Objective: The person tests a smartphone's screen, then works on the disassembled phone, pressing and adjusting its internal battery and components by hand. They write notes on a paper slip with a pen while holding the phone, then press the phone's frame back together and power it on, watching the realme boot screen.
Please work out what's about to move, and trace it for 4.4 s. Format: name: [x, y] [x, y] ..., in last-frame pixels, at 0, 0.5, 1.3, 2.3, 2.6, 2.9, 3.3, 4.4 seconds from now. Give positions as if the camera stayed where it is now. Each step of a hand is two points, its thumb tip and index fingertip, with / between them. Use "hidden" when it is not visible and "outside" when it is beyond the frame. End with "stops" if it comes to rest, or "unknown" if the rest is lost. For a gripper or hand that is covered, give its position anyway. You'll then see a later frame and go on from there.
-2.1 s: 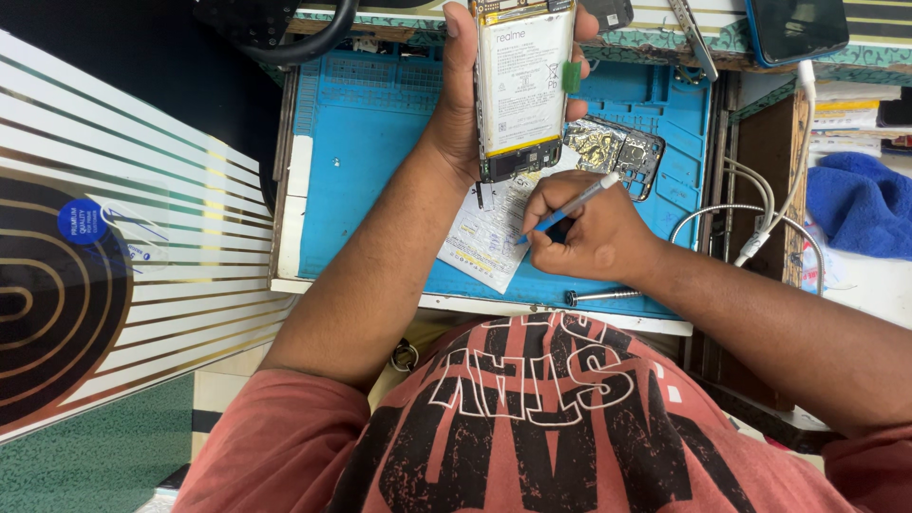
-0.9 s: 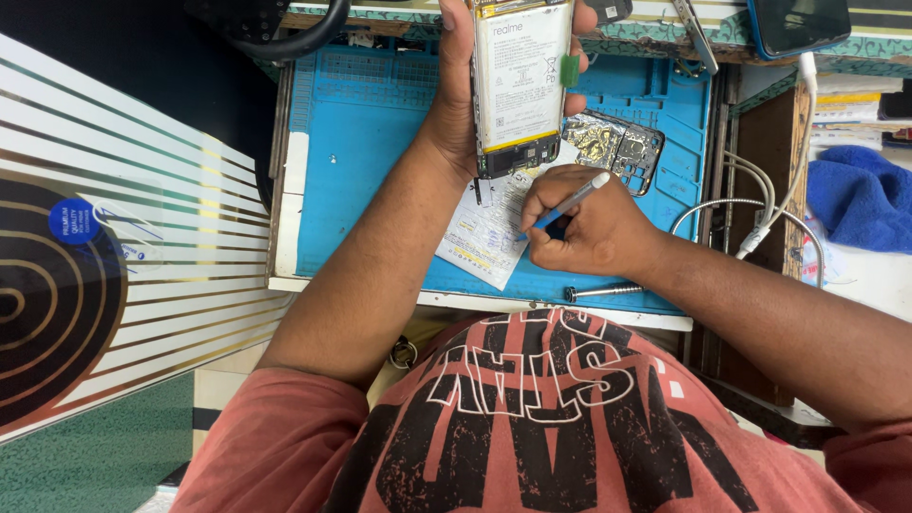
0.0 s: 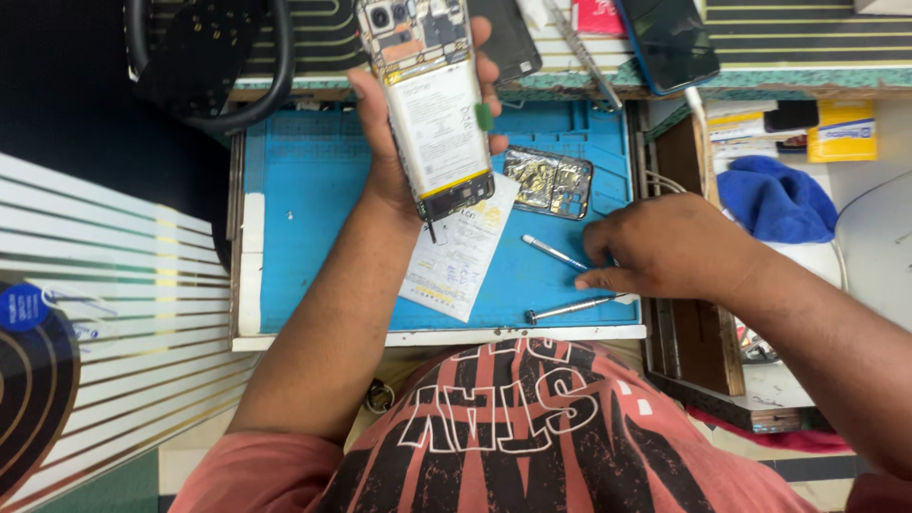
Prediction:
disassembled realme phone with exposed battery: [430, 103] [438, 112] [440, 132] [415, 128] [427, 125] [431, 126] [431, 126] [419, 136]
left hand: [338, 83]/[475, 39] [362, 86]/[486, 45] [367, 103]/[488, 72] [337, 110]/[460, 80] [343, 108]/[468, 75] [350, 109]/[476, 76] [352, 106]/[476, 77] [340, 113]/[463, 87]
right hand: [578, 286]/[606, 260] [638, 52]/outside [651, 63]/outside [690, 72]/[667, 76] [702, 62]/[685, 63] [712, 61]/[698, 60] [709, 53]/[696, 51] [682, 48]/[667, 29]

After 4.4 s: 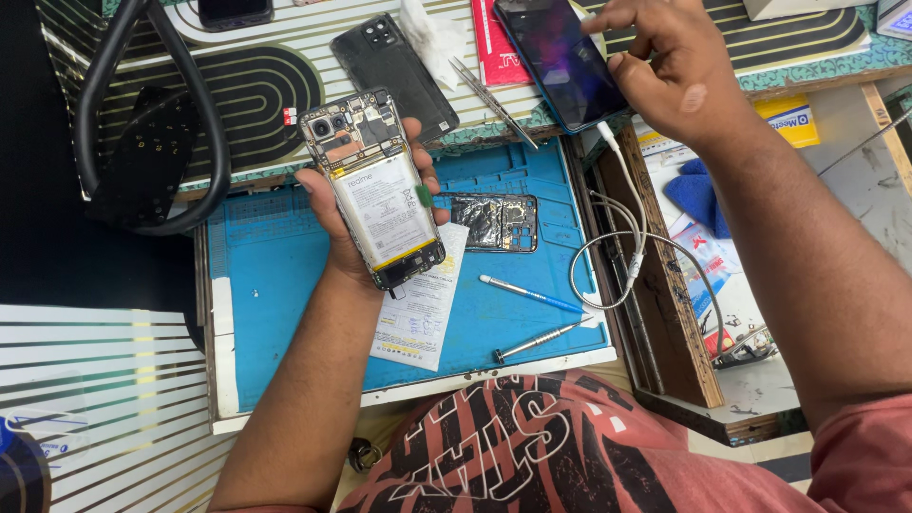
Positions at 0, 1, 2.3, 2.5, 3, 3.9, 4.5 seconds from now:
disassembled realme phone with exposed battery: [373, 188] [416, 197] [469, 204] [465, 209] [461, 219] [456, 212] [458, 199]
left hand: [288, 181]/[411, 133] [335, 171]/[456, 133] [417, 161]/[491, 152] [438, 164]/[497, 162] [445, 182]/[490, 182] [436, 173]/[481, 165] [440, 155]/[484, 158]
right hand: [620, 60]/[601, 46] [615, 79]/[585, 82] [649, 66]/[638, 75] [653, 71]/[632, 73] [642, 71]/[617, 74] [640, 77]/[611, 83] [578, 123]/outside

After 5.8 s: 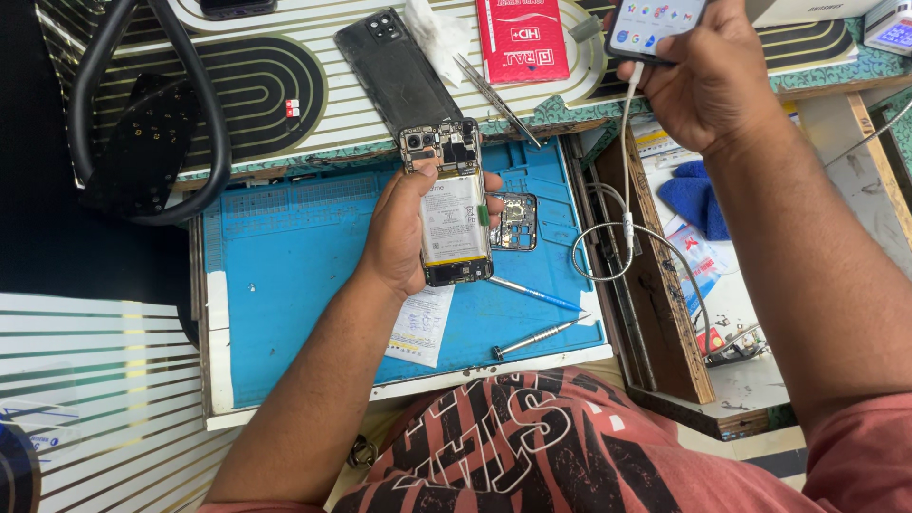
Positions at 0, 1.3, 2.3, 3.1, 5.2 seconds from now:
disassembled realme phone with exposed battery: [447, 204] [472, 223] [477, 227] [470, 240] [453, 223]
blue smartphone: [657, 23] [655, 29] [651, 43] [653, 48] [653, 62]
left hand: [429, 159]/[474, 165] [460, 195]/[497, 176] [465, 195]/[485, 173] [484, 201]/[485, 173] [463, 184]/[463, 138]
right hand: [666, 43]/outside [682, 24]/outside [687, 8]/[663, 12] [688, 3]/[659, 20] outside/[665, 21]

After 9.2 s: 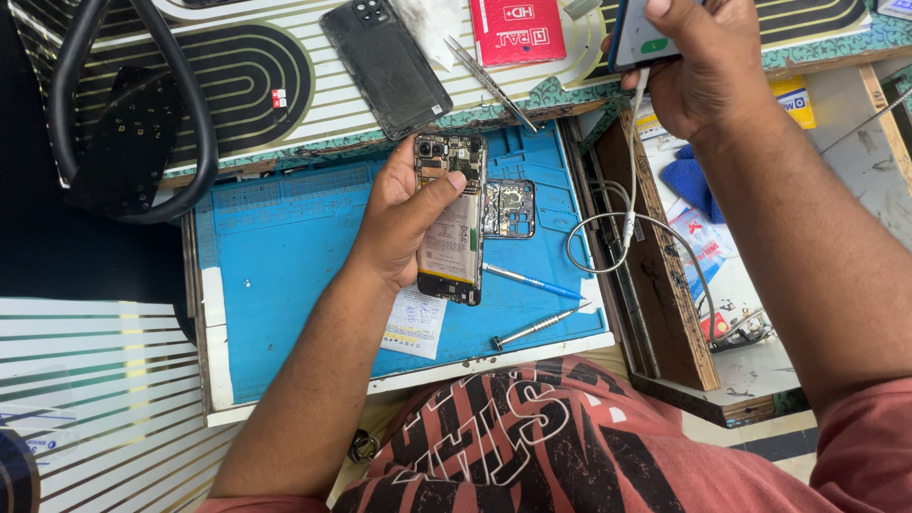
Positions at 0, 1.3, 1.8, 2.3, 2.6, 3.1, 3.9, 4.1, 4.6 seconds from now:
left hand: [460, 179]/[455, 123] [465, 174]/[460, 120] [451, 163]/[445, 120] stops

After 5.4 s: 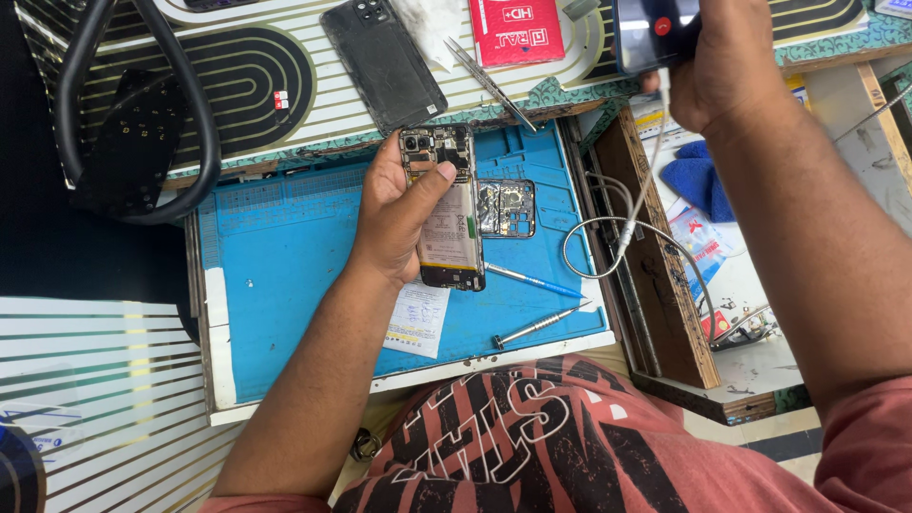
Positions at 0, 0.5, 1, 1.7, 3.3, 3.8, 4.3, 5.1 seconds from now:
disassembled realme phone with exposed battery: [443, 207] [448, 208] [448, 210] [462, 210] [461, 207] [469, 200] [475, 199] [448, 181]
blue smartphone: [657, 29] [685, 28] [674, 27] [579, 23] [566, 15] stops
left hand: [449, 168]/[440, 124] [455, 170]/[446, 127] [455, 171]/[445, 126] [469, 170]/[462, 125] [469, 168]/[463, 124] [477, 163]/[469, 124] [478, 161]/[472, 124] [432, 141]/[417, 109]
right hand: outside outside outside outside [774, 12]/outside unknown

